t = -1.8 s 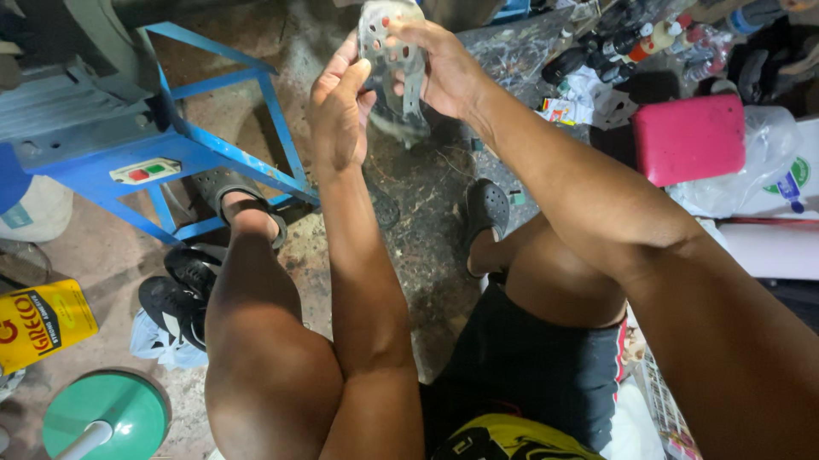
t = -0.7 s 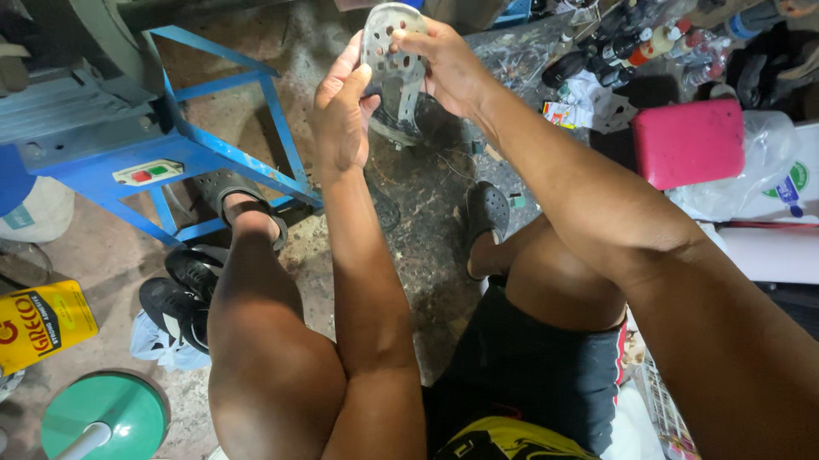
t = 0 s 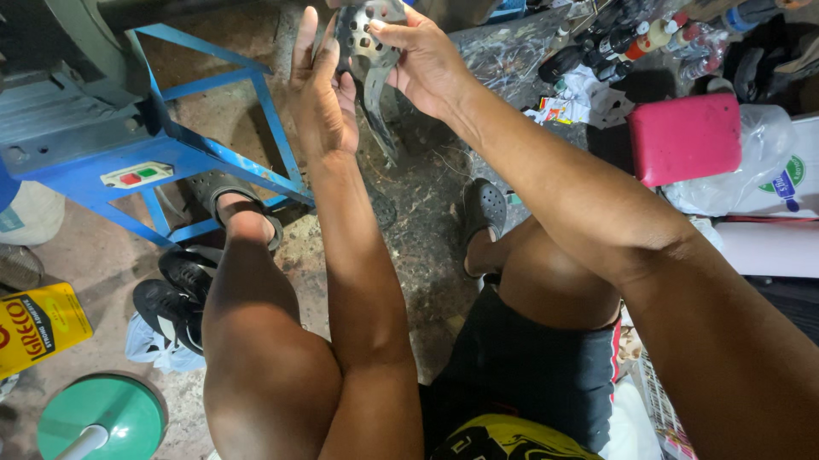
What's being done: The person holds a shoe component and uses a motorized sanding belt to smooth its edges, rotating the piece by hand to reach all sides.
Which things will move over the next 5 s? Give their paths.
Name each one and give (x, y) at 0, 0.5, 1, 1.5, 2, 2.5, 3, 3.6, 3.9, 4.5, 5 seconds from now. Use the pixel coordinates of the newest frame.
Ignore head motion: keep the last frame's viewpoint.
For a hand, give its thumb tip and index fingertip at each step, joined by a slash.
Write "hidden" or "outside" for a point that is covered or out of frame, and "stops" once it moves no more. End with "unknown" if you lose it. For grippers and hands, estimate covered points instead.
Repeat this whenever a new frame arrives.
gray perforated shoe sole piece: (371, 57) (374, 55) (385, 56) (378, 58) (380, 53) (365, 51) (385, 96) (382, 80) (384, 81) (381, 89) (398, 84)
left hand: (332, 46)/(309, 13) (336, 65)/(319, 30) (347, 48)/(325, 8) (346, 59)/(319, 16) (354, 62)/(321, 12) (340, 71)/(327, 37) (352, 59)/(312, 19) (337, 44)/outside (345, 49)/(294, 1) (351, 71)/(316, 26) (366, 53)/(327, 6)
right hand: (377, 26)/(365, 4) (376, 38)/(365, 23) (389, 25)/(387, 18) (378, 23)/(374, 22) (374, 24)/(372, 19) (372, 64)/(361, 39) (367, 43)/(350, 25) (361, 21)/(366, 19) (366, 31)/(346, 4) (372, 55)/(349, 31) (385, 39)/(357, 13)

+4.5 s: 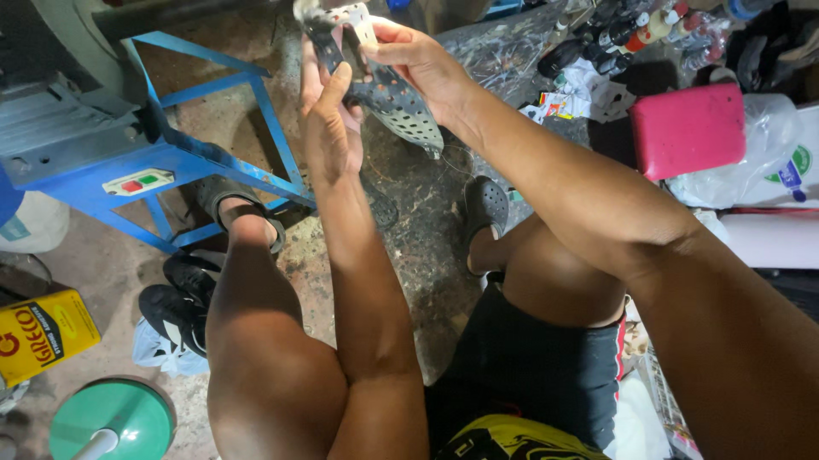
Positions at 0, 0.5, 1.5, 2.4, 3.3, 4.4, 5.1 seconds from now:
gray perforated shoe sole piece: (376, 87) (394, 82) (378, 76) (384, 82) (364, 62) (367, 67) (362, 54)
left hand: (345, 70)/(310, 24) (360, 51)/(320, 3) (335, 58)/(318, 13) (343, 54)/(332, 10) (338, 50)/(345, 25) (333, 40)/(340, 10) (345, 68)/(338, 39)
right hand: (366, 53)/(343, 28) (379, 36)/(350, 10) (363, 41)/(347, 27) (370, 38)/(352, 27) (375, 44)/(354, 22) (363, 39)/(348, 26) (371, 47)/(352, 21)

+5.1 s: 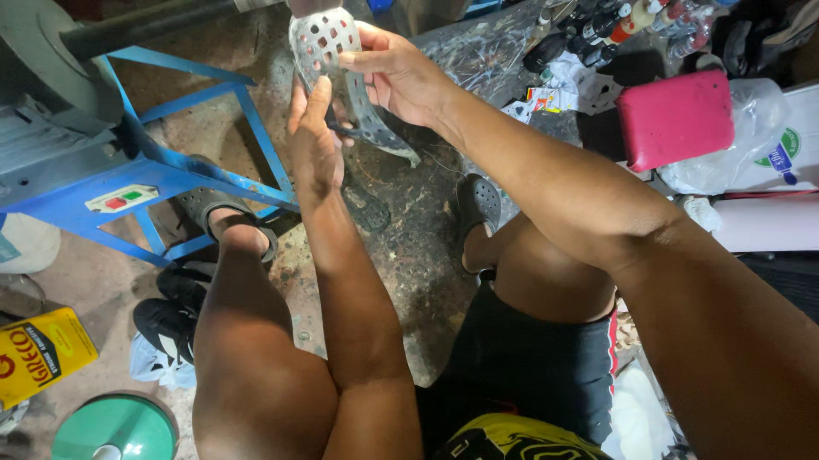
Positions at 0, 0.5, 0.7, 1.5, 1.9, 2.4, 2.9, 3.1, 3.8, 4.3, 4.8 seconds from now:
gray perforated shoe sole piece: (335, 66) (328, 71) (326, 64) (329, 71) (337, 64) (334, 53) (335, 62) (335, 62) (359, 93) (342, 75) (346, 69)
left hand: (319, 81)/(312, 52) (304, 66)/(304, 35) (311, 72)/(309, 44) (308, 78)/(301, 47) (325, 81)/(310, 40) (322, 71)/(305, 28) (323, 71)/(296, 22) (318, 81)/(289, 39) (314, 80)/(308, 58) (314, 62)/(308, 33) (327, 55)/(301, 15)
right hand: (344, 59)/(323, 35) (332, 51)/(309, 8) (339, 56)/(316, 14) (337, 60)/(314, 19) (353, 61)/(332, 34) (351, 56)/(325, 23) (339, 51)/(321, 14) (340, 53)/(325, 18) (350, 62)/(329, 34) (342, 53)/(320, 22) (336, 39)/(310, 1)

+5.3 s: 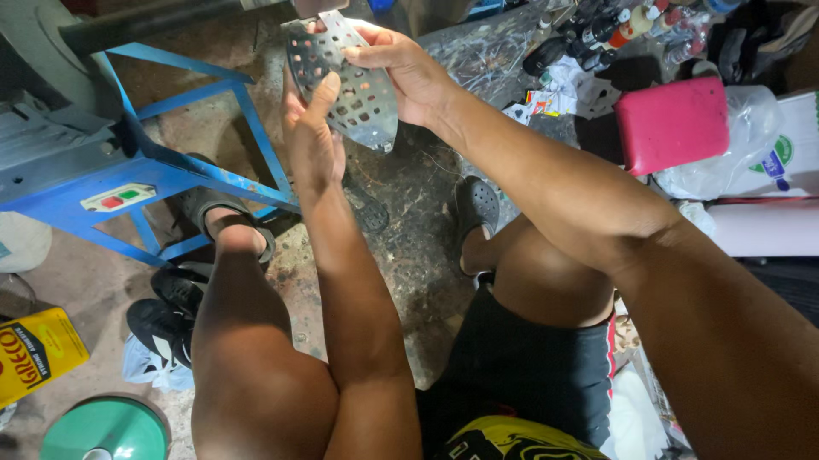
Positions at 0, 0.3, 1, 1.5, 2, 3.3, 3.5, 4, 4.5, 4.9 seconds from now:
gray perforated shoe sole piece: (346, 79) (351, 68) (351, 85) (354, 85) (348, 90) (344, 100) (351, 97) (342, 71) (313, 33) (305, 20)
left hand: (334, 83)/(307, 40) (332, 56)/(317, 25) (347, 105)/(313, 43) (350, 95)/(320, 43) (345, 114)/(317, 70) (350, 131)/(330, 85) (357, 131)/(344, 94) (346, 97)/(335, 77) (313, 57)/(315, 39) (302, 28)/(306, 7)
right hand: (349, 58)/(320, 28) (350, 38)/(323, 9) (350, 55)/(322, 27) (347, 47)/(315, 12) (345, 71)/(316, 31) (354, 92)/(323, 17) (364, 92)/(340, 33) (386, 90)/(368, 76) (346, 39)/(328, 21) (334, 30)/(322, 9)

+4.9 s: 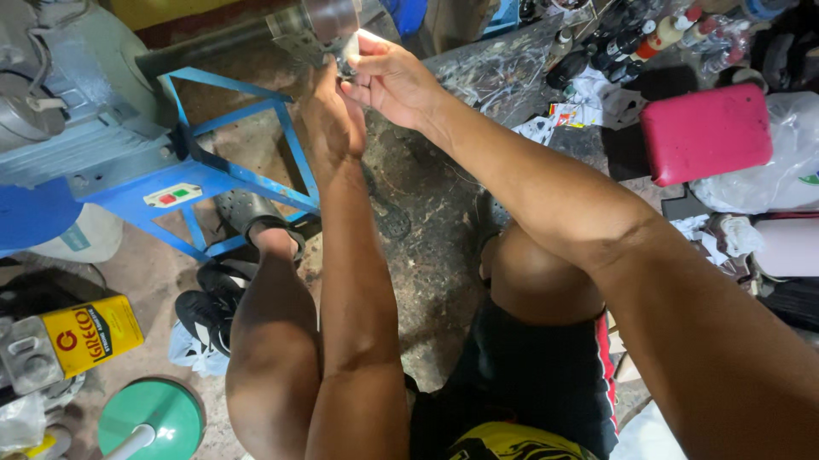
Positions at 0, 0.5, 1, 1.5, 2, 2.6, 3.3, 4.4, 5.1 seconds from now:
gray perforated shoe sole piece: (325, 51) (336, 56) (332, 55) (326, 51) (329, 65) (335, 55) (342, 64) (341, 65) (367, 44)
left hand: (323, 58)/(328, 40) (324, 63)/(340, 45) (322, 61)/(328, 42) (310, 56)/(325, 39) (322, 78)/(330, 61) (306, 65)/(320, 49) (316, 83)/(326, 61) (308, 79)/(326, 55) (341, 73)/(365, 54)
right hand: (349, 59)/(340, 41) (360, 76)/(339, 47) (353, 79)/(332, 36) (346, 77)/(328, 42) (357, 102)/(330, 41) (346, 66)/(335, 50) (366, 94)/(348, 67) (365, 89)/(351, 75) (376, 70)/(362, 51)

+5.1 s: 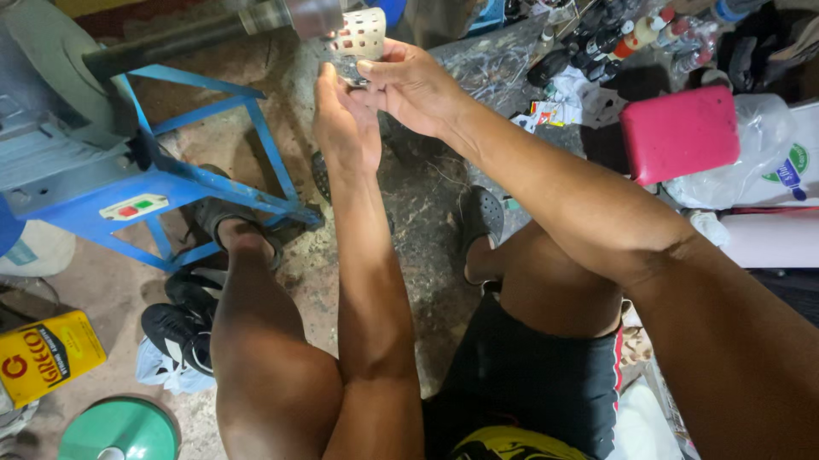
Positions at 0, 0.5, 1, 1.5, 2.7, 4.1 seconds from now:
left hand: (325, 72)/(349, 51) (321, 65)/(331, 35) (340, 63)/(342, 39) (335, 72)/(337, 40) (345, 62)/(340, 29) (327, 68)/(309, 31)

